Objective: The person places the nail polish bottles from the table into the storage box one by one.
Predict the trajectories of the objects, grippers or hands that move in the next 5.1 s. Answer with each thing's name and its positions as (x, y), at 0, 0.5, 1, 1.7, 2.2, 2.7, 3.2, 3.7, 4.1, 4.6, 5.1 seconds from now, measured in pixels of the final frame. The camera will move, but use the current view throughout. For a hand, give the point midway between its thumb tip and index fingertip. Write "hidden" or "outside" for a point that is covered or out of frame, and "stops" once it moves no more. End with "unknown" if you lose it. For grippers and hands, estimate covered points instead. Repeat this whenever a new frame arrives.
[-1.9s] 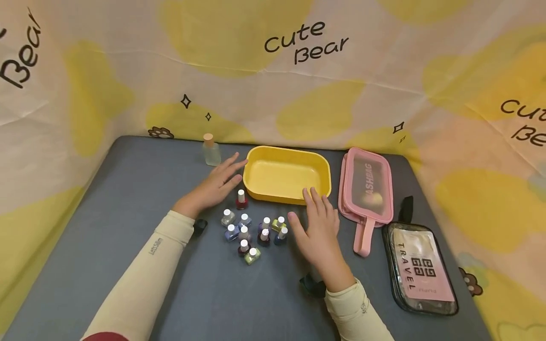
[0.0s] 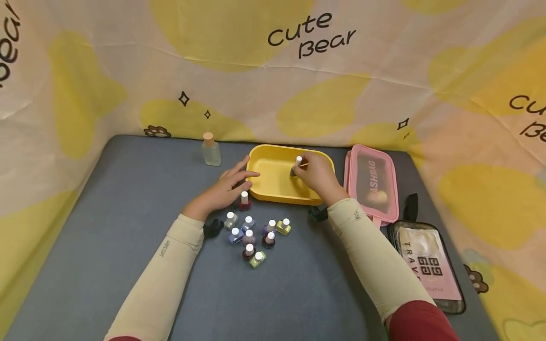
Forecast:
yellow nail polish bottle: (283, 226) (283, 226) (283, 226) (284, 225) (285, 221) (298, 173) (293, 181) stops
purple nail polish bottle: (270, 227) (270, 227) (270, 227) (270, 227) (270, 227) (270, 227) (270, 227) (270, 227) (270, 227) (269, 225) (295, 182)
right hand: (293, 167) (294, 164) (287, 196) (279, 224) (281, 222) (295, 174) (291, 179) (289, 179) (271, 217) (265, 222) (292, 178)

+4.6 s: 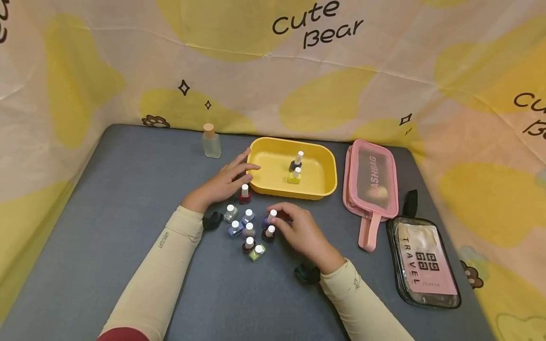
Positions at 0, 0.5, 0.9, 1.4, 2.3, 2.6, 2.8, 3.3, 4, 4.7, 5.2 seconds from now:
purple nail polish bottle: (270, 219) (297, 176) (293, 182) stops
dark brown nail polish bottle: (269, 234) (269, 234) (269, 234) (269, 234) (290, 201) (315, 173) (307, 179) (307, 184) stops
light green nail polish bottle: (257, 252) (257, 252) (257, 252) (257, 252) (257, 252) (257, 252) (257, 252) (257, 252) (256, 250) (315, 161) (308, 172)
right hand: (265, 217) (294, 172) (289, 179) (289, 185) (285, 197) (310, 168) (303, 175) (304, 177) (250, 251) (314, 158) (305, 170)

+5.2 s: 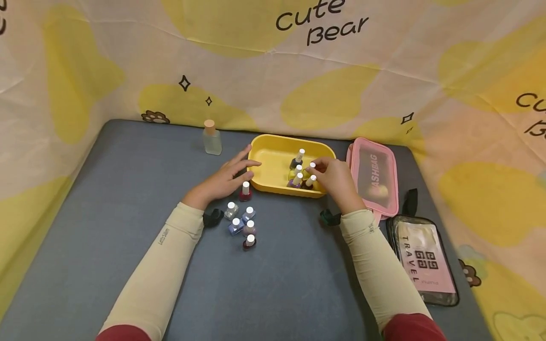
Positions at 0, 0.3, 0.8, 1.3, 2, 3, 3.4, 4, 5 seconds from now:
dark maroon nail polish bottle: (249, 242) (249, 242) (249, 242) (249, 242) (273, 216) (309, 160) stops
mauve nail polish bottle: (249, 227) (249, 227) (249, 227) (249, 227) (249, 227) (249, 227) (249, 227) (249, 228) (285, 167)
right hand: (306, 168) (306, 170) (288, 189) (245, 238) (272, 211) (309, 157) (314, 145) (240, 229) (279, 165)

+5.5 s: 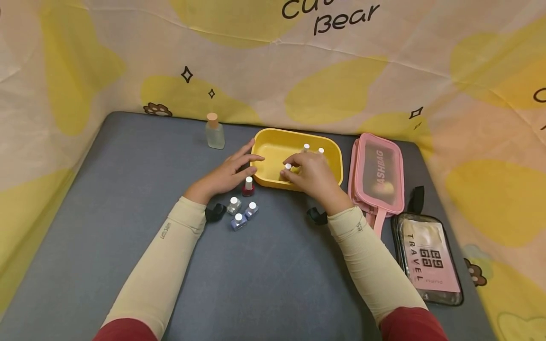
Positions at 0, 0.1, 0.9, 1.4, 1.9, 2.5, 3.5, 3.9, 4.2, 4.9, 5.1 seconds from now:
pale blue nail polish bottle: (251, 210) (251, 210) (251, 210) (252, 210) (288, 155) (285, 166) stops
blue nail polish bottle: (238, 222) (238, 222) (238, 222) (238, 222) (238, 222) (238, 222) (238, 222) (245, 212) (284, 150) (288, 158) (288, 159)
right hand: (279, 171) (279, 171) (243, 208) (247, 206) (283, 153) (284, 163) (229, 221) (241, 207) (279, 148) (284, 156) (287, 154)

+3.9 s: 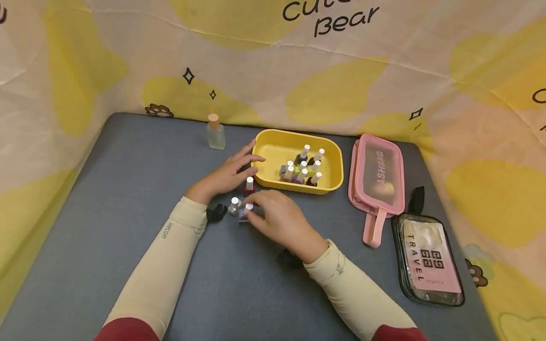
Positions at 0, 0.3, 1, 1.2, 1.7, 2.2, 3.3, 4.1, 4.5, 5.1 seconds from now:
blue nail polish bottle: (246, 212) (285, 151) (288, 159) stops
red nail polish bottle: (249, 187) (249, 187) (249, 187) (249, 187) (248, 187) (256, 181) (288, 154) stops
silvery gray nail polish bottle: (235, 206) (235, 206) (235, 206) (235, 206) (235, 206) (235, 206) (235, 206) (233, 205) (244, 194) (332, 166)
right hand: (242, 207) (280, 149) (285, 156) (288, 155) (241, 184) (253, 168) (285, 145) (227, 203) (245, 189) (333, 158)

